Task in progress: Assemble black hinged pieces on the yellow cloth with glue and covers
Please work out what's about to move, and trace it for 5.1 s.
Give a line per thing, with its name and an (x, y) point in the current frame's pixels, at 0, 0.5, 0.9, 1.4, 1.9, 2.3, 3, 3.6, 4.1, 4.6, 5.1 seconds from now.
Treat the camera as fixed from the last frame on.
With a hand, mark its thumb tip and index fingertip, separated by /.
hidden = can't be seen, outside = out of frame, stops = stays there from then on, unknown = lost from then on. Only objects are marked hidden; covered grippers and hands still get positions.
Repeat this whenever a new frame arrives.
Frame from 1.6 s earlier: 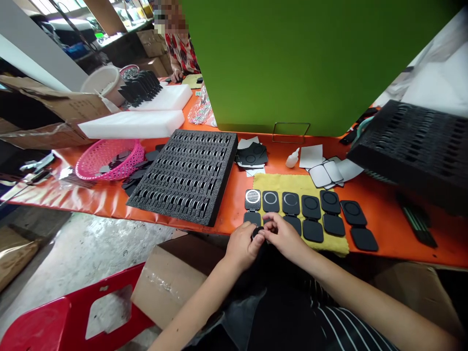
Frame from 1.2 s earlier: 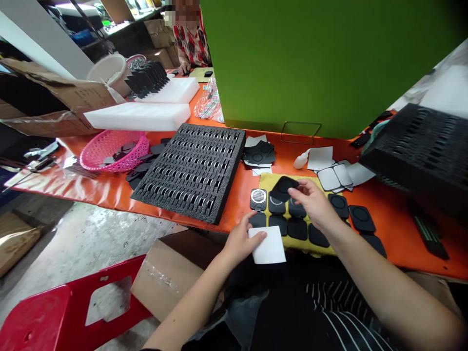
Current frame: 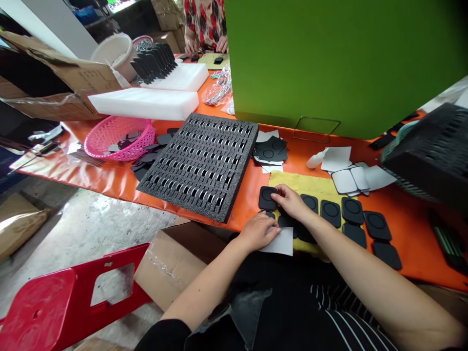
black square cover: (268, 198) (269, 198) (268, 198) (269, 197) (268, 197) (268, 197) (274, 194) (274, 194) (299, 200) (301, 202) (321, 211)
white backing paper: (280, 241) (280, 241) (280, 241) (279, 241) (279, 242) (279, 242) (324, 198) (363, 174) stops
covered black hinged piece: (267, 210) (267, 210) (267, 210) (267, 210) (267, 210) (267, 210) (268, 203) (264, 204) (289, 210) (289, 210) (302, 222)
covered black hinged piece: (286, 220) (286, 220) (286, 220) (286, 220) (286, 220) (286, 220) (286, 220) (286, 220) (286, 220) (307, 217) (323, 230)
covered black hinged piece: (308, 211) (308, 211) (308, 211) (308, 211) (308, 211) (308, 211) (308, 211) (308, 211) (308, 211) (323, 222) (330, 224)
covered black hinged piece: (331, 218) (331, 218) (331, 218) (331, 218) (331, 218) (331, 218) (331, 218) (331, 218) (350, 228) (349, 229) (347, 231)
covered black hinged piece: (382, 240) (382, 240) (382, 240) (382, 240) (382, 240) (382, 240) (382, 240) (384, 235) (366, 229) (367, 231) (361, 232)
right hand: (273, 195)/(273, 194) (273, 196)/(274, 194) (273, 195)/(273, 194) (273, 195)/(274, 195) (272, 194)/(272, 194) (269, 193)/(274, 188) (349, 197)/(345, 202) (374, 227)/(388, 217) (353, 213)/(355, 211) (357, 216)/(353, 211) (357, 220)/(362, 206)

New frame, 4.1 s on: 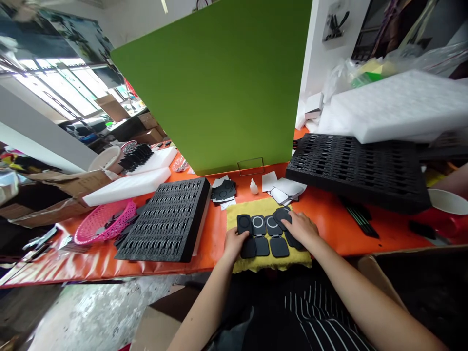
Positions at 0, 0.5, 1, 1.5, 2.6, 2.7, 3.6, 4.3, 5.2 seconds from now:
black square cover: (244, 223) (250, 224) (262, 226) hidden hidden hidden hidden hidden hidden
covered black hinged piece: (246, 235) (249, 235) (259, 241) (275, 243) (127, 220) (128, 219) hidden hidden hidden
covered black hinged piece: (260, 236) (260, 236) (270, 242) (276, 243) (126, 219) (128, 218) hidden hidden hidden
covered black hinged piece: (276, 236) (275, 235) (280, 235) (275, 243) (127, 221) (129, 220) hidden hidden hidden
covered black hinged piece: (287, 232) (286, 234) (285, 235) (275, 243) (127, 220) (129, 219) hidden hidden hidden
covered black hinged piece: (287, 224) (291, 230) (288, 232) (275, 243) (126, 219) (128, 218) hidden hidden hidden
covered black hinged piece: (294, 228) (294, 230) (289, 232) (274, 243) (126, 219) (128, 217) hidden hidden hidden
left hand: (250, 231)/(246, 231) (253, 233)/(240, 221) (263, 231)/(256, 226) (270, 236)/(257, 226) (126, 214)/(125, 212) (134, 215)/(134, 213) (266, 245)/(264, 230) (269, 246)/(265, 230) (271, 244)/(266, 229)
right hand: (283, 219)/(288, 217) (286, 221)/(286, 217) (286, 224)/(290, 211) (276, 230)/(280, 214) (254, 248)/(252, 233) (252, 247)/(250, 233) (306, 267)/(298, 257) outside outside

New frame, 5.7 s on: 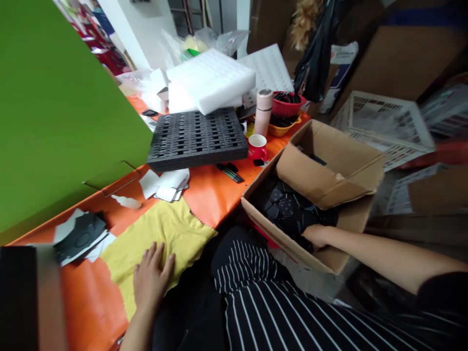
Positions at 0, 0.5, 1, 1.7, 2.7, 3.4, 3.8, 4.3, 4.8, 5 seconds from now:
black hinged piece: hidden (239, 212) (140, 257) (182, 224) (175, 231) stops
black hinged piece: hidden (235, 215) (128, 279) (124, 268) (122, 276) (116, 290) (106, 297) (106, 301) stops
black hinged piece: hidden (240, 212) (130, 274) (129, 268) (130, 271) (143, 253) (137, 274) stops
black hinged piece: hidden (214, 230) hidden outside outside outside (13, 342) (45, 338) (56, 296) (81, 303)
left hand: (173, 254)/(166, 243) (179, 262)/(179, 246) (125, 275)/(133, 262) (125, 269)/(124, 255) (124, 276)/(127, 267) (110, 301)/(117, 278) (143, 278)/(137, 261) (142, 273)/(131, 262) (147, 272)/(135, 260) (147, 272)/(135, 261)
right hand: (313, 248)/(306, 237) (241, 228)/(238, 222) (146, 252)/(148, 250) (186, 221)/(185, 216) (149, 288)/(132, 270) (142, 254)/(150, 240) (158, 274)/(145, 275) (162, 267)/(155, 267) (151, 238)/(147, 229) (157, 250)/(154, 239)

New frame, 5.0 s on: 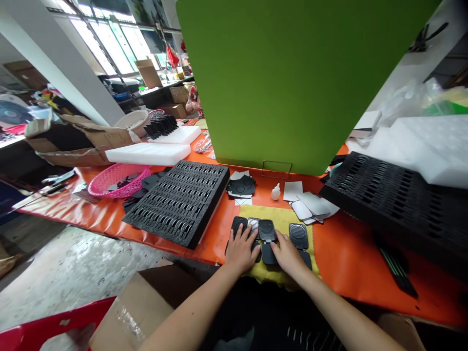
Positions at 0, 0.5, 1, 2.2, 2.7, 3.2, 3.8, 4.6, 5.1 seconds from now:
black hinged piece: (301, 247) (301, 247) (301, 247) (301, 247) (301, 247) (298, 245) (281, 242) stops
left hand: (261, 246)/(258, 230) (262, 247)/(259, 230) (257, 242)/(254, 225) (250, 242)/(250, 225) (247, 242)/(248, 225) (272, 252)/(271, 230) (276, 249)/(273, 228) unknown
right hand: (273, 239)/(273, 227) (264, 255)/(266, 234) (263, 251)/(264, 232) (262, 249)/(263, 231) (254, 246)/(259, 230) (294, 251)/(296, 235) (294, 240)/(292, 227) (293, 253)/(296, 237) outside

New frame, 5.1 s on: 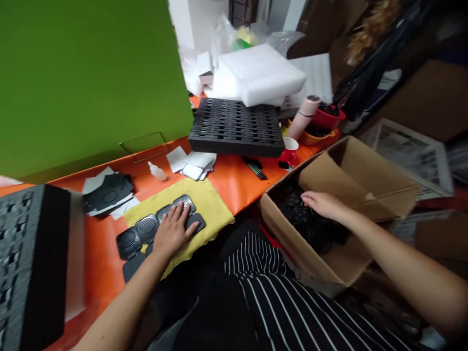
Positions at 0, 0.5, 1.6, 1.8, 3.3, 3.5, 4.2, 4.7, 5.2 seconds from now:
black hinged piece: hidden hidden (213, 217) (210, 202) (205, 207) (204, 208) stops
black hinged piece: hidden hidden (204, 241) (203, 243) (221, 200) (224, 198) stops
small white glue bottle: (157, 172) (157, 172) (157, 172) (157, 172) (157, 172) (157, 172) (164, 176) (217, 174) (214, 172)
left hand: (197, 223)/(189, 204) (197, 222)/(190, 204) (191, 242)/(197, 233) (188, 241)/(193, 238) (214, 214)/(205, 197) (209, 217)/(199, 197) (160, 278)/(166, 259) (221, 227)/(218, 212) (229, 214)/(221, 196)
right hand: (304, 198)/(300, 198) (303, 211)/(303, 209) (208, 210)/(208, 211) (208, 196)/(208, 195) (213, 198)/(207, 190) (209, 197)/(204, 189) (155, 171)/(151, 177) (207, 172)/(210, 174) (204, 169)/(205, 173)

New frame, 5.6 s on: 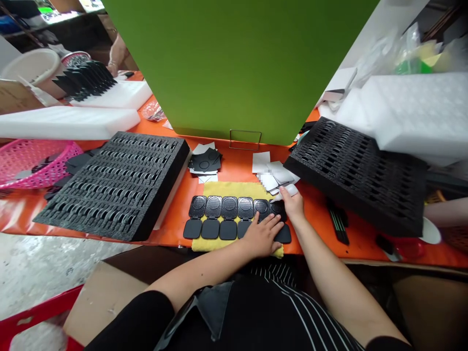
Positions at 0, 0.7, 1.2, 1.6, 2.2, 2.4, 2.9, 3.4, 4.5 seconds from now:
small white glue bottle: (287, 192) (286, 190) (286, 191) (300, 199) (299, 201) (301, 201) (284, 201) (281, 198) (267, 195)
left hand: (284, 245)/(285, 224) (283, 245)/(284, 223) (283, 244)/(285, 225) (283, 244)/(285, 224) (283, 243)/(285, 224) (284, 243)/(285, 224) (271, 244)/(270, 224) (268, 244)/(269, 223) (262, 244)/(261, 224)
right hand: (282, 188)/(282, 193) (281, 186)/(281, 192) (280, 187)/(281, 193) (298, 192)/(293, 198) (292, 198)/(294, 204) (297, 196)/(296, 202) (280, 197)/(280, 203) (275, 195)/(276, 199) (262, 191)/(262, 196)

